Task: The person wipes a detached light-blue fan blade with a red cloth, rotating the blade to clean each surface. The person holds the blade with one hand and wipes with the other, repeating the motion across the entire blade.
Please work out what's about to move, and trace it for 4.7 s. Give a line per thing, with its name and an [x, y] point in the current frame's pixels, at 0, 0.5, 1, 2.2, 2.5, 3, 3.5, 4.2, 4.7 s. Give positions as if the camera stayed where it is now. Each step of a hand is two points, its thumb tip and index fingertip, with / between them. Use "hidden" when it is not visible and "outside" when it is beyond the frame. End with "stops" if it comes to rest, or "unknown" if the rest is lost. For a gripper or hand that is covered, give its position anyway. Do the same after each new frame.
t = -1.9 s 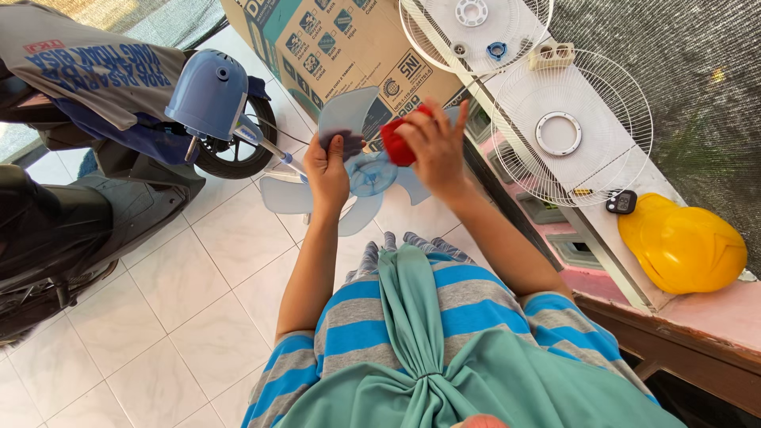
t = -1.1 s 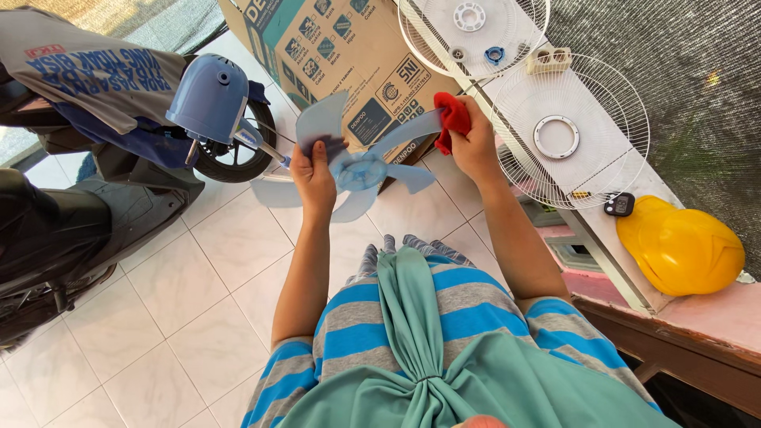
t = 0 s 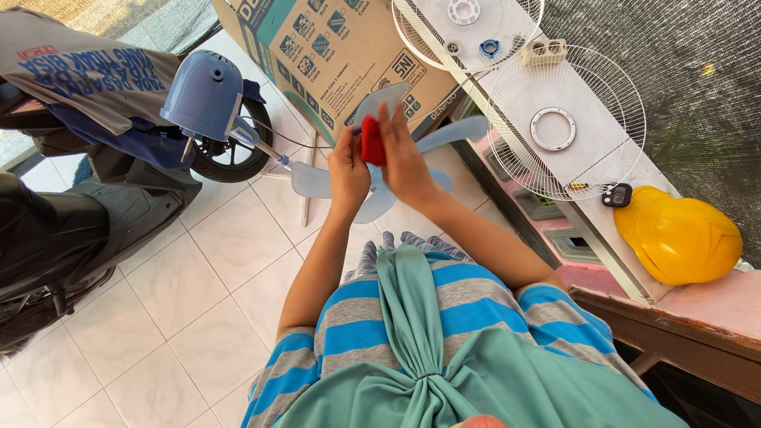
light-blue fan blade: [380, 170] [376, 166] [376, 172] [378, 176] [381, 181] [374, 182] [380, 175] [370, 164] [368, 160]
red cloth: [372, 141] [449, 108] [409, 136] [437, 117] [419, 122] [456, 108] [377, 140] [395, 146] [438, 113]
left hand: [358, 137]/[367, 129] [335, 133]/[346, 128] [332, 141]/[343, 138] [339, 160]/[324, 147] [374, 160]/[375, 141] [353, 149]/[353, 140] [360, 145]/[360, 132] [338, 136]/[333, 129] [333, 135]/[323, 129]
right hand: [384, 148]/[383, 101] [439, 119]/[472, 82] [414, 138]/[407, 123] [443, 119]/[436, 101] [427, 122]/[420, 107] [448, 111]/[466, 96] [391, 144]/[377, 126] [406, 157]/[398, 131] [442, 124]/[444, 97]

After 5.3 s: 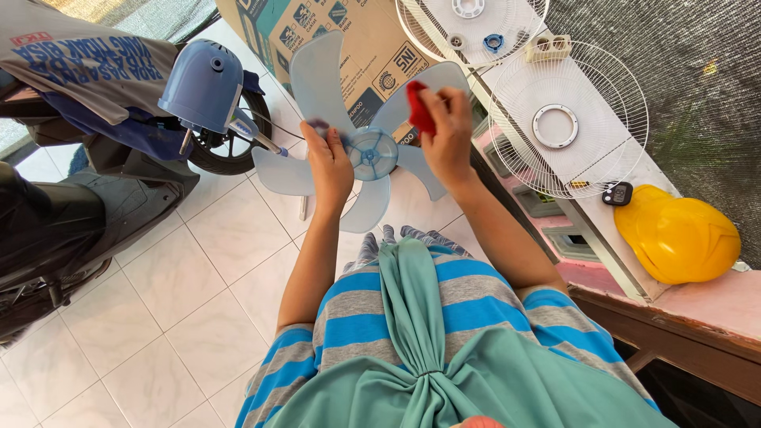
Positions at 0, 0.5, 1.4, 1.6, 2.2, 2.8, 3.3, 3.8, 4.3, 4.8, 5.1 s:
light-blue fan blade: [371, 153] [361, 153] [356, 157] [359, 132] [376, 78] [399, 86] [378, 112] [389, 124] [380, 129] stops
red cloth: [420, 109] [452, 100] [424, 116] [439, 123] [446, 165] [424, 127] [422, 131] [398, 120] [408, 124] [391, 130] [367, 150]
left hand: [332, 129]/[326, 128] [323, 129]/[319, 128] [321, 130]/[315, 122] [328, 132]/[315, 120] [339, 151]/[348, 122] [356, 170]/[364, 138] [361, 136]/[363, 129] [372, 149]/[371, 140] [363, 147]/[361, 137] [363, 145]/[365, 133] [359, 151]/[366, 140]
right hand: [426, 120]/[423, 93] [451, 113]/[453, 80] [428, 119]/[424, 94] [441, 120]/[439, 107] [456, 169]/[444, 147] [423, 137]/[441, 83] [422, 141]/[423, 111] [411, 127]/[403, 102] [409, 134]/[403, 108] [397, 143]/[387, 117] [381, 157]/[368, 139]

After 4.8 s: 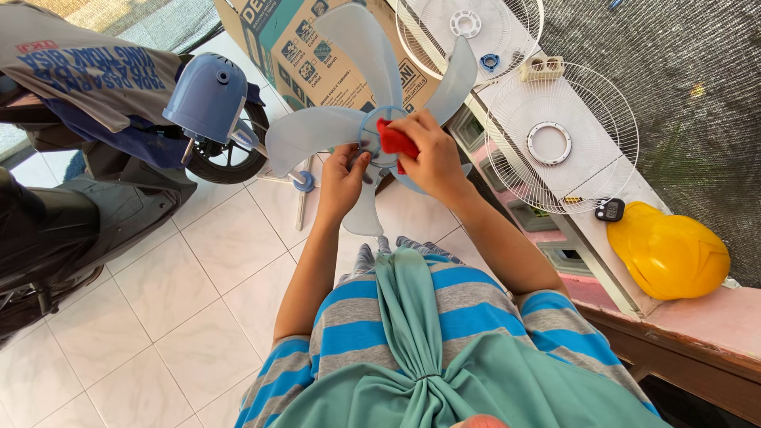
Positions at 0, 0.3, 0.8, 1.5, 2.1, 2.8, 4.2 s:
red cloth: [396, 140] [372, 159] [382, 167] [403, 155] [388, 144] [389, 155] [409, 122]
right hand: [401, 152]/[392, 128] [385, 166]/[373, 148] [393, 173]/[381, 153] [410, 166]/[399, 144] [400, 154]/[387, 129] [392, 166]/[379, 148] [415, 132]/[407, 103]

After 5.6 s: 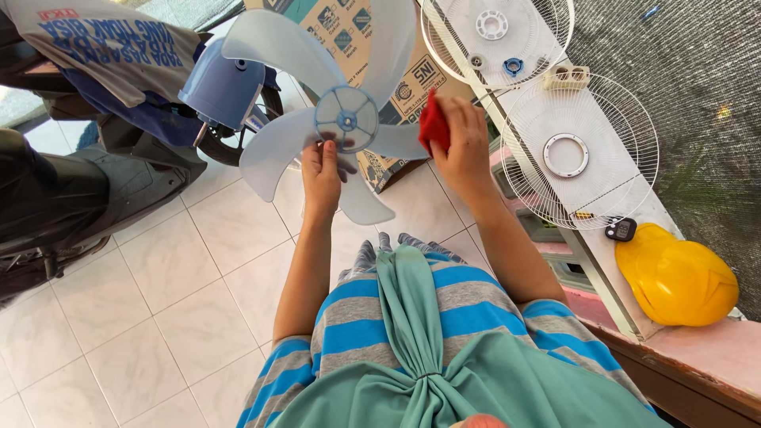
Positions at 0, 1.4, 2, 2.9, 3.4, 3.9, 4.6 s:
light-blue fan blade: [346, 119] [349, 118] [369, 143] [364, 158] [373, 166] [372, 158] [377, 172]
red cloth: [433, 125] [397, 142] [408, 127] [453, 88] [463, 81] [453, 90] [396, 133]
left hand: [329, 143]/[333, 137] [332, 142]/[339, 136] [350, 158]/[356, 156] [348, 169]/[352, 169] [357, 176]/[358, 175] [354, 167]/[356, 169] [363, 177]/[359, 177]
right hand: [431, 136]/[435, 97] [395, 161]/[399, 117] [416, 147]/[411, 111] [458, 96]/[457, 62] [451, 76]/[454, 63] [449, 98]/[457, 64] [395, 162]/[387, 121]

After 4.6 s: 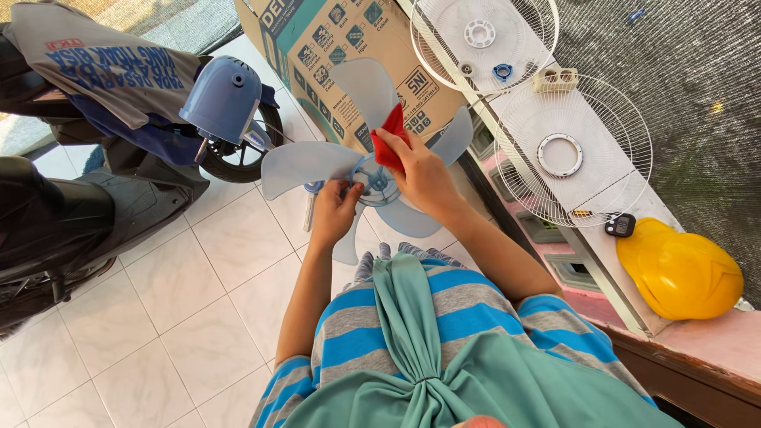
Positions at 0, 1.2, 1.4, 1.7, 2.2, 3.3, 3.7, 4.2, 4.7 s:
light-blue fan blade: [375, 180] [376, 180] [366, 176] [379, 182] [380, 198] [365, 168] [375, 171] [369, 181] [368, 184]
red cloth: [390, 140] [370, 109] [354, 129] [366, 90] [418, 104] [470, 117] [385, 153] [412, 138] [379, 138]
left hand: [360, 185]/[357, 185] [364, 188]/[352, 188] [355, 185]/[344, 185] [364, 191]/[354, 190] [368, 199]/[356, 196] [344, 169]/[342, 180] [354, 171]/[353, 180] [349, 171]/[343, 185] [355, 167]/[341, 187]
right hand: [390, 168]/[382, 129] [379, 131]/[355, 99] [365, 150]/[343, 112] [366, 99]/[362, 64] [406, 112]/[409, 91] [460, 120]/[481, 101] [392, 166]/[382, 142] [406, 145]/[405, 124] [382, 158]/[369, 136]

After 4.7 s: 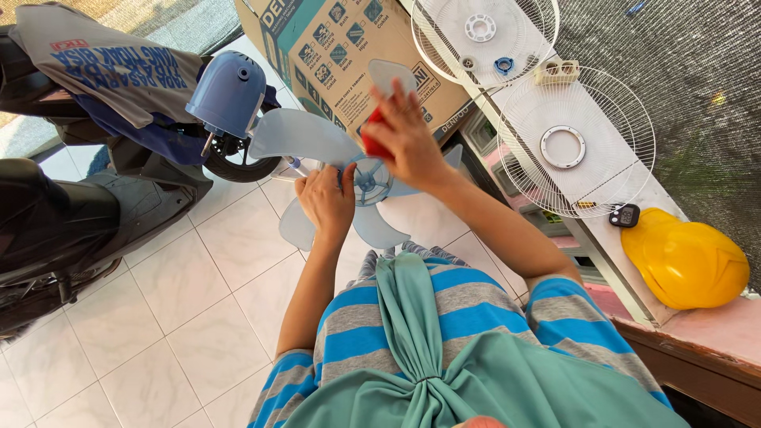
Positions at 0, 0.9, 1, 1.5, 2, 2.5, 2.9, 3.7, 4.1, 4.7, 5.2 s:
light-blue fan blade: [367, 180] [369, 183] [370, 184] [367, 179] [378, 172] [424, 148] [426, 143] [458, 151] [441, 151] [419, 153] [414, 162]
red cloth: [377, 133] [402, 79] [416, 78] [407, 121] [464, 122] [526, 134] [571, 136] [491, 140] [465, 120] [437, 132] [508, 63]
left hand: [354, 163]/[340, 183] [357, 167]/[341, 185] [358, 167]/[341, 186] [352, 162]/[335, 185] [349, 166]/[324, 146] [410, 153]/[396, 148] [406, 138]/[406, 141] [445, 138]/[438, 148] [428, 138]/[419, 146] [405, 141]/[393, 148] [405, 150]/[390, 158]
right hand: [381, 153]/[367, 131] [397, 85]/[400, 56] [410, 85]/[412, 58] [397, 128]/[423, 92] [456, 120]/[470, 99] [521, 128]/[544, 108] [555, 133]/[591, 118] [497, 160]/[501, 130] [466, 149]/[470, 106] [441, 144]/[432, 122] [507, 74]/[516, 43]

